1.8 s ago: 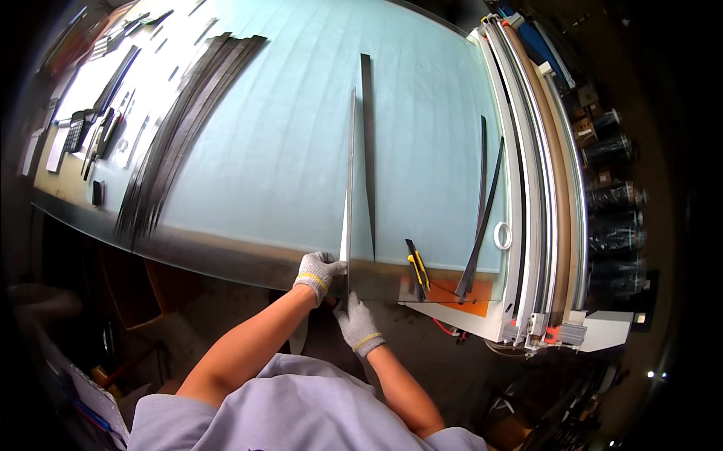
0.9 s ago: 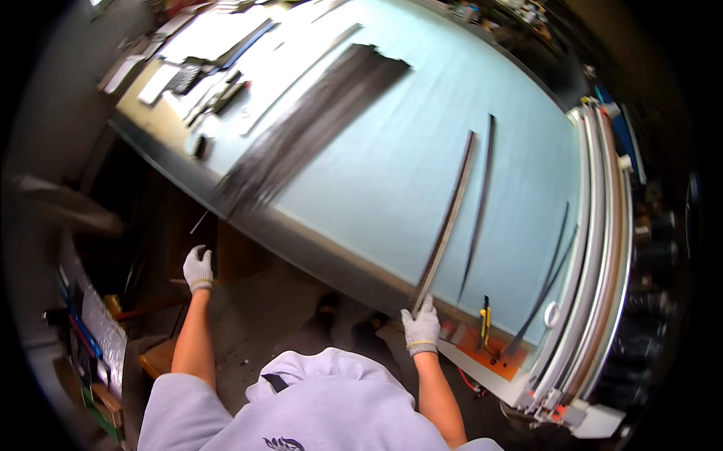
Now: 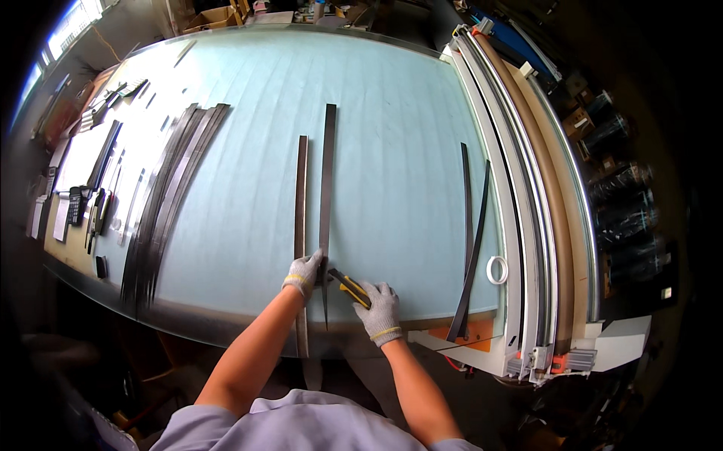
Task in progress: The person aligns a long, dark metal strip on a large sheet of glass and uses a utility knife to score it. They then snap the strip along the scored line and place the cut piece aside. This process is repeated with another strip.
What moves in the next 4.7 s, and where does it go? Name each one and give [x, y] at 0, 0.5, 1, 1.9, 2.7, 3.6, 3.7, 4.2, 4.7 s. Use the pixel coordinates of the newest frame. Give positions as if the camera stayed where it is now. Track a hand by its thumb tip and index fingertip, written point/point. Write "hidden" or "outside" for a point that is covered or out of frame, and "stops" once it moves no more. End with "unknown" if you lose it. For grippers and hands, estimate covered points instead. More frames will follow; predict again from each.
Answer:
tapered dark strip: [327, 209] [204, 183] [186, 193] hidden hidden hidden hidden hidden hidden
bunch of long dark strips: [478, 250] [478, 250] [478, 250] [469, 269] [467, 273] [406, 259] [400, 272] [350, 273] [292, 286]
yellow utility knife: [352, 289] [362, 308] [366, 300] [372, 315] stops
left hand: [322, 251]/[326, 258] [207, 247]/[211, 249] [240, 276]/[233, 256] [274, 305]/[270, 283] [279, 304]/[274, 283] [286, 295]/[281, 283] [344, 311]/[341, 301] [363, 271]/[374, 284] [324, 316]/[347, 323]
right hand: [355, 305]/[362, 283] [367, 322]/[377, 303] [366, 308]/[382, 293] [437, 351]/[437, 355] [439, 345]/[429, 346] [413, 342]/[403, 347] [401, 356]/[391, 358] [376, 375]/[386, 365] [337, 345]/[346, 327]

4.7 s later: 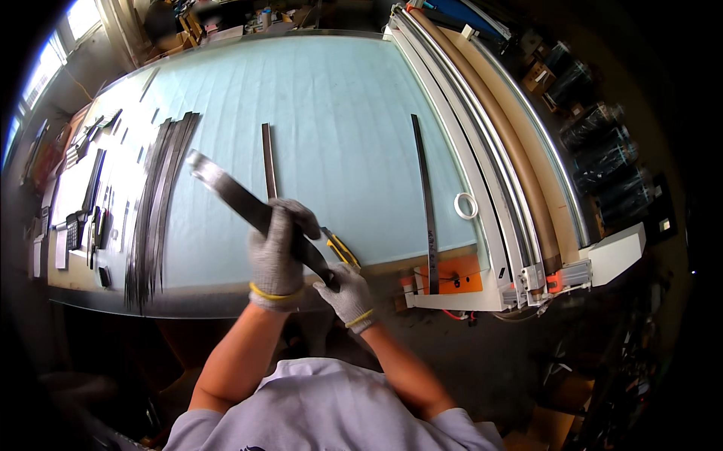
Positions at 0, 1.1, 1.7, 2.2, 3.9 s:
bunch of long dark strips: [262, 218] [222, 299] [235, 277] [257, 259] [270, 243]
left hand: [275, 202]/[299, 215] [81, 285]/[82, 277] [350, 259]/[351, 261] [344, 270]/[346, 264] [193, 174]/[208, 181]
right hand: [318, 284]/[322, 265] [349, 289]/[352, 271] [371, 252]/[373, 226] [393, 253]/[402, 243] [371, 322]/[379, 318]

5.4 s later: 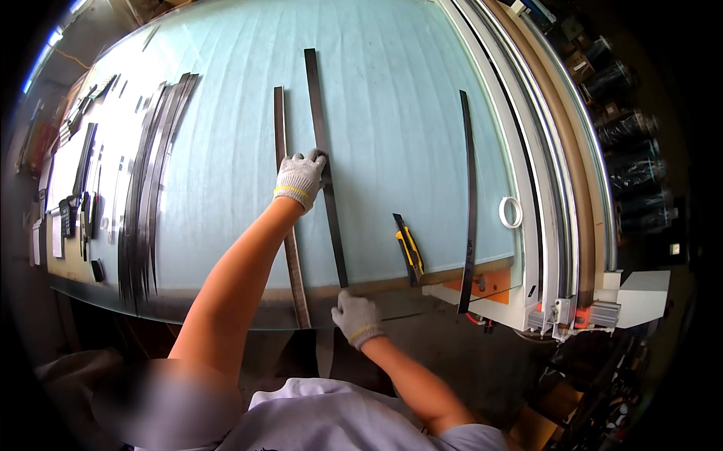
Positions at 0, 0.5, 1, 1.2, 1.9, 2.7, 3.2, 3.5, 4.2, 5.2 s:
long metal straightedge: [289, 237] [302, 229] [323, 233] [338, 225] [346, 232] [346, 236] [343, 235] [342, 234] [337, 232] [332, 231]
right hand: [335, 307]/[343, 302] [316, 285]/[318, 268] [337, 332]/[360, 308] [344, 329]/[363, 305] [342, 339]/[358, 312] stops

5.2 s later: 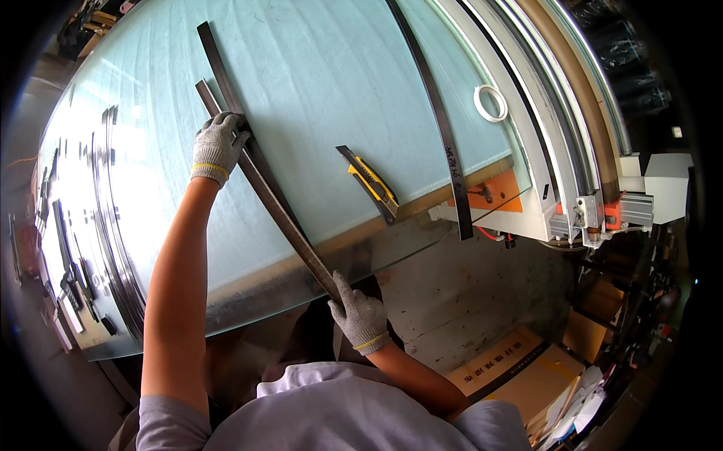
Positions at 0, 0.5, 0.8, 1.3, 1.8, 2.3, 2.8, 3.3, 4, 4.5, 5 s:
long metal straightedge: [267, 196] [265, 197] [266, 196] [264, 191] [265, 191] [265, 193] [274, 189] [272, 181] stops
yellow utility knife: [369, 182] [369, 182] [369, 182] [369, 182] [369, 182] [369, 182] [369, 182] [369, 182] [370, 183] [367, 170] [334, 185]
left hand: [245, 134]/[240, 121] [243, 135]/[239, 121] [243, 135]/[239, 121] [242, 134]/[238, 120] [243, 134]/[239, 121] [245, 135]/[241, 121] [249, 131]/[243, 118] [254, 190]/[248, 205] [237, 259]/[235, 267] [280, 230]/[252, 193] [293, 231]/[263, 180]
right hand: [332, 302]/[338, 271] [332, 304]/[339, 271] [329, 302]/[339, 268] [325, 297]/[333, 265] [326, 297]/[334, 266] [327, 299]/[336, 266] [381, 289]/[395, 283] [394, 277]/[410, 284] [381, 217]/[398, 213] [371, 190]/[391, 167] [336, 209]/[336, 184]

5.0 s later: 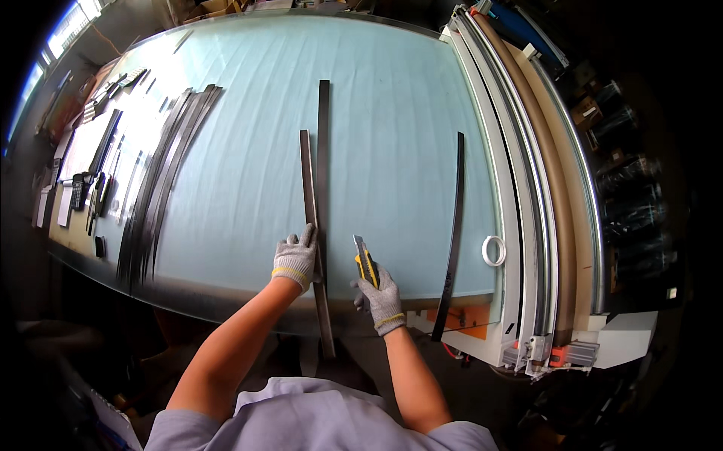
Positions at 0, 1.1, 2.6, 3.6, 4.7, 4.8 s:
yellow utility knife: [366, 264] [327, 223] [334, 224] [335, 320] [326, 245] [329, 253]
left hand: [314, 280]/[312, 232] [321, 280]/[318, 233] [319, 284]/[317, 233] [318, 281]/[314, 232] [315, 259]/[316, 231] [315, 260]/[316, 231]
right hand: [359, 280]/[365, 263] [329, 239]/[329, 211] [335, 240]/[338, 211] [339, 344]/[342, 314] [327, 261]/[329, 230] [327, 269]/[329, 238]

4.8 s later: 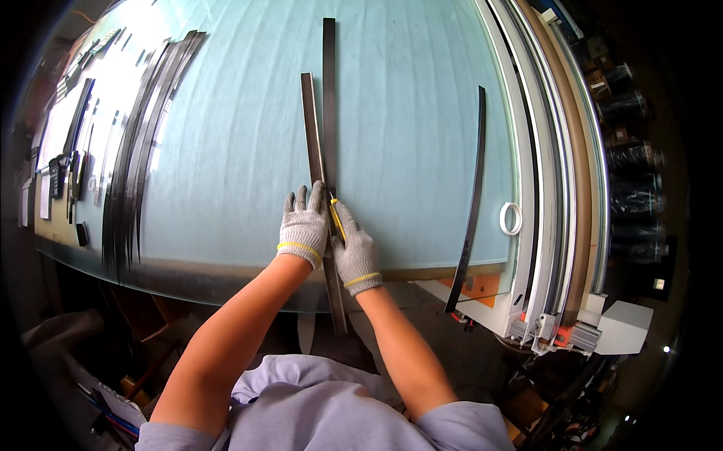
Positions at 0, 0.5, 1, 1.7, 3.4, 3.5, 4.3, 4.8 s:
yellow utility knife: [338, 219] [349, 301] [350, 200] [336, 228] [335, 236] [337, 245] [336, 177] [333, 215]
left hand: [320, 225]/[321, 191] [324, 246]/[319, 193] [324, 247]/[320, 194] [320, 224]/[321, 193] [320, 229]/[319, 191] [320, 232]/[318, 192] [325, 249]/[323, 194] [321, 224]/[319, 192]
right hand: [335, 236]/[338, 201] [353, 322]/[355, 292] [348, 220]/[357, 185] [336, 245]/[340, 211] [337, 254]/[342, 220] [339, 262]/[343, 228] [338, 197]/[342, 164] [336, 233]/[338, 198]

